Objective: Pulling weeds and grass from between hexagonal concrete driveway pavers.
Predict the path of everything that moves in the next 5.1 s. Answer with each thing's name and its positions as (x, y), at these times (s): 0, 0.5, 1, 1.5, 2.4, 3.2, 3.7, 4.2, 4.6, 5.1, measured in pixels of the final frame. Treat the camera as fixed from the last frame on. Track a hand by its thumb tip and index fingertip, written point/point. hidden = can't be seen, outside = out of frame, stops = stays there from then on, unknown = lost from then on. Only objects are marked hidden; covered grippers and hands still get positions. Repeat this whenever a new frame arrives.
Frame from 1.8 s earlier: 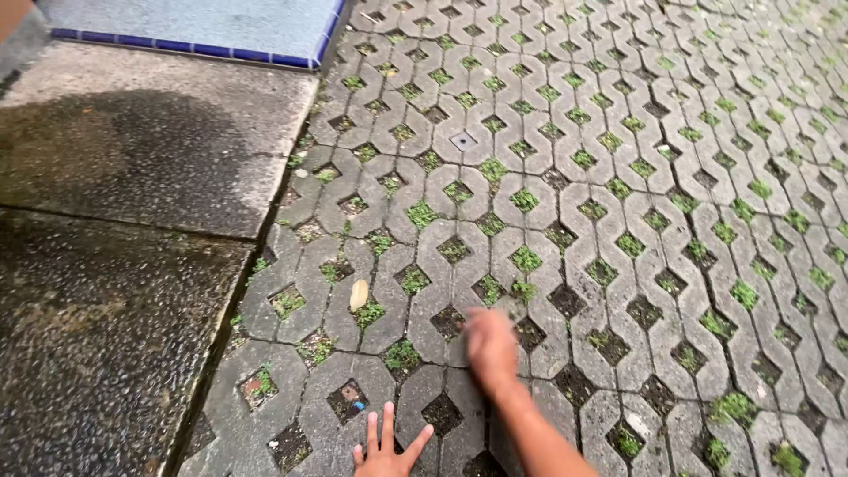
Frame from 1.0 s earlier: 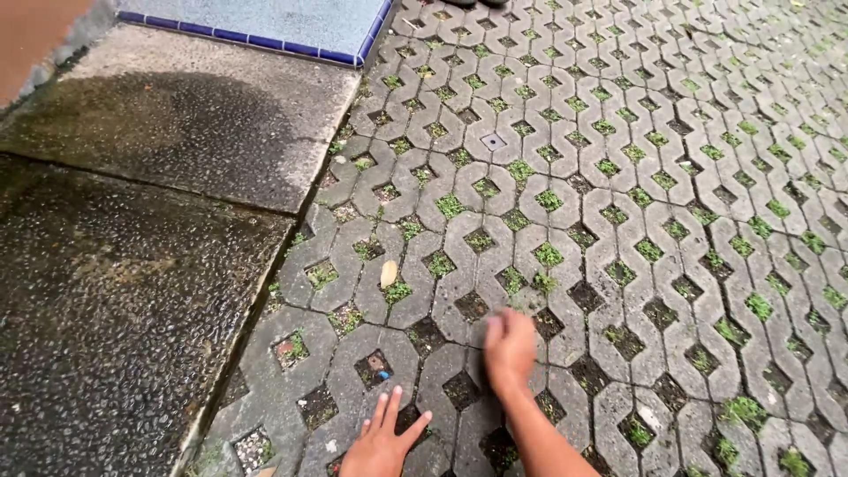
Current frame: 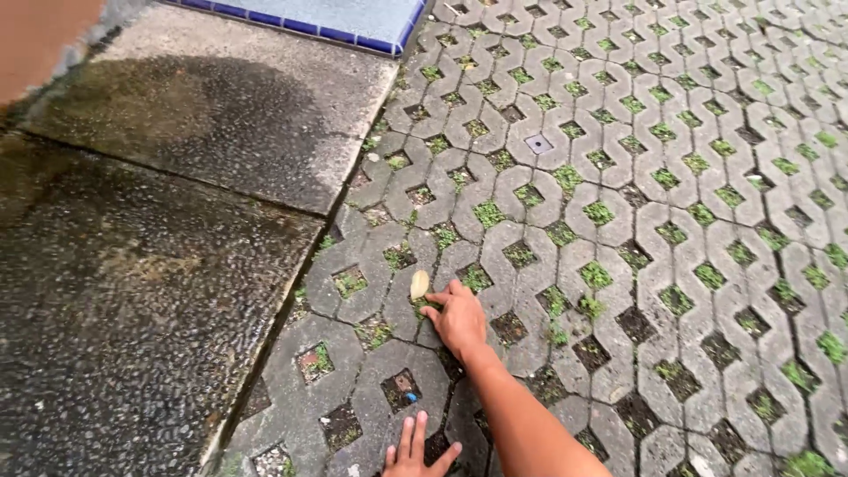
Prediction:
small green weed tuft: (474, 277) (474, 277) (474, 277) (474, 277) (468, 274) (468, 269) (528, 312) hidden hidden hidden
right hand: (421, 308)/(427, 296) (437, 302)/(442, 297) (445, 283)/(448, 286) (436, 299)/(442, 298) (467, 286)/(470, 264) (464, 278)/(468, 259) (531, 311)/(539, 310) (475, 278)/(484, 276) (555, 279)/(560, 276) (553, 275)/(553, 268)

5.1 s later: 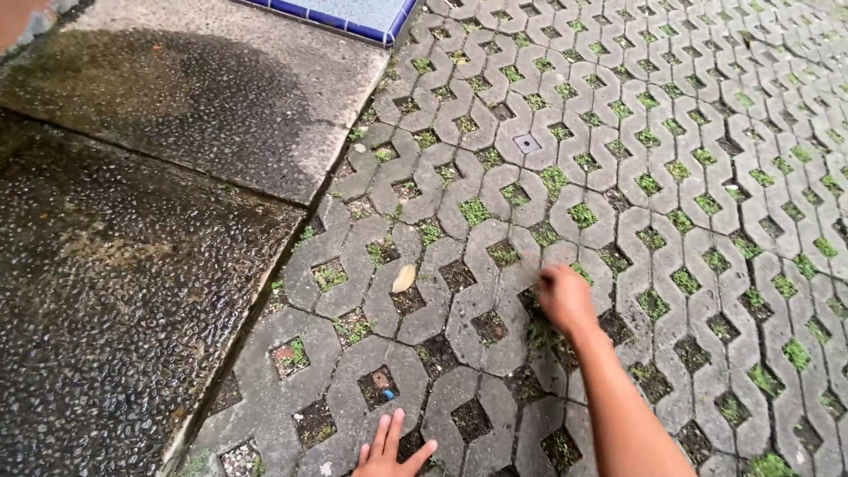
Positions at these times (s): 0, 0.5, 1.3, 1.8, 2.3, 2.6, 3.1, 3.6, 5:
loose bunch of grassy weeds: (546, 337) (563, 400) (571, 453) stops
left hand: outside/(434, 445) outside/(432, 443) outside/(429, 442) outside/(428, 444) (400, 473)/(433, 437) (413, 464)/(440, 438) (413, 472)/(439, 444) (417, 470)/(439, 444) (313, 361)/(292, 336)
right hand: (542, 283)/(542, 276) (552, 389)/(549, 377) (546, 291)/(550, 294) (532, 319)/(537, 306) (532, 376)/(538, 367) (375, 337)/(375, 310) (354, 348)/(355, 332) (358, 331)/(364, 304) (472, 424)/(472, 374)

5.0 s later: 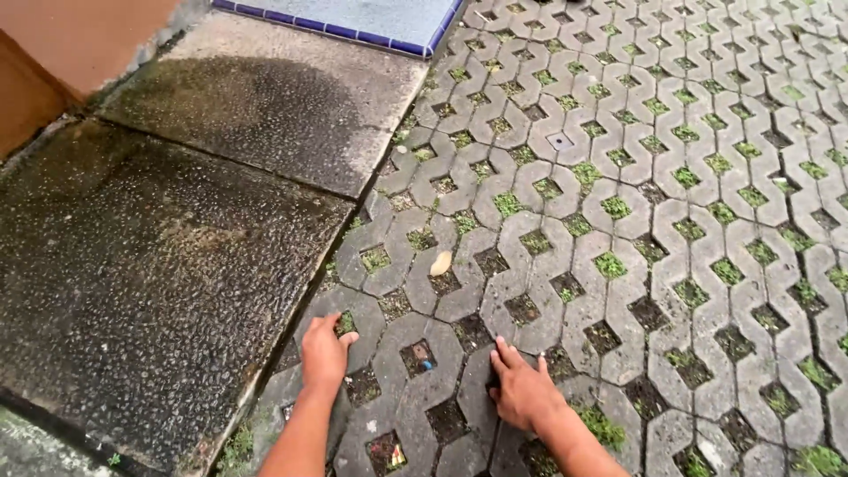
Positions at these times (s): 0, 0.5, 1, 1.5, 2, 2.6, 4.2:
left hand: (354, 336)/(336, 314) (354, 335)/(343, 322) (405, 368)/(414, 369) (457, 381)/(457, 382) (390, 307)/(379, 295) (405, 317)/(399, 306) (430, 403)/(421, 375)
right hand: (496, 394)/(497, 351) (512, 401)/(494, 353) (512, 400)/(495, 354) (568, 434)/(560, 415) (446, 423)/(472, 378) (447, 423)/(469, 369) unknown

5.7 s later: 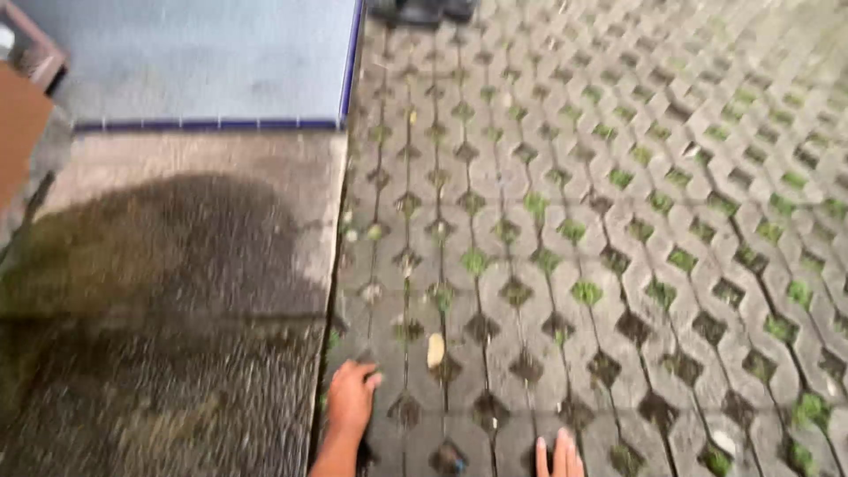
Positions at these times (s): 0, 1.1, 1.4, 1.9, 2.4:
left hand: (374, 385)/(369, 371) (362, 372)/(360, 368) (369, 382)/(365, 366) (384, 370)/(386, 370) (425, 339)/(408, 322)

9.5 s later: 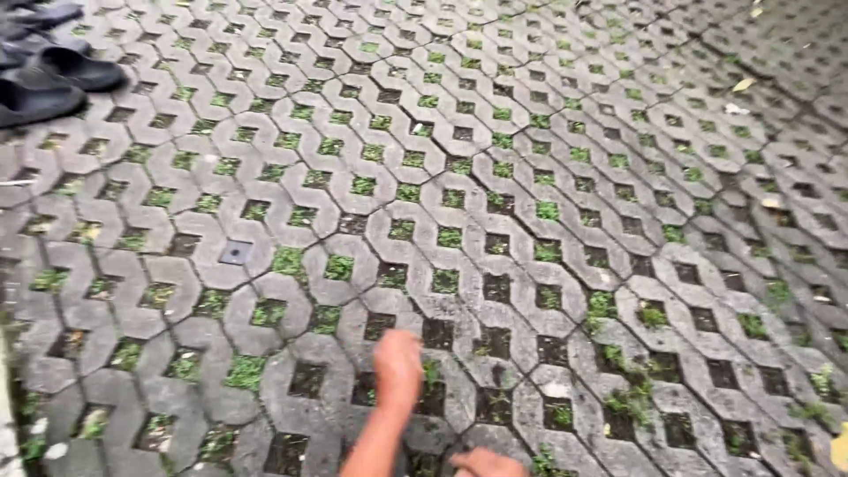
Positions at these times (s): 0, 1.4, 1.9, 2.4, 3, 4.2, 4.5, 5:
dense leafy weed clump: (244, 371) (244, 371) (244, 371) (244, 371) (244, 371) (251, 361) (258, 363) (318, 378)
right hand: (467, 474)/(457, 464) (661, 454)/(653, 432) (549, 445)/(544, 432) (395, 410)/(386, 389) (378, 403)/(384, 397) (358, 454)/(348, 368) stops

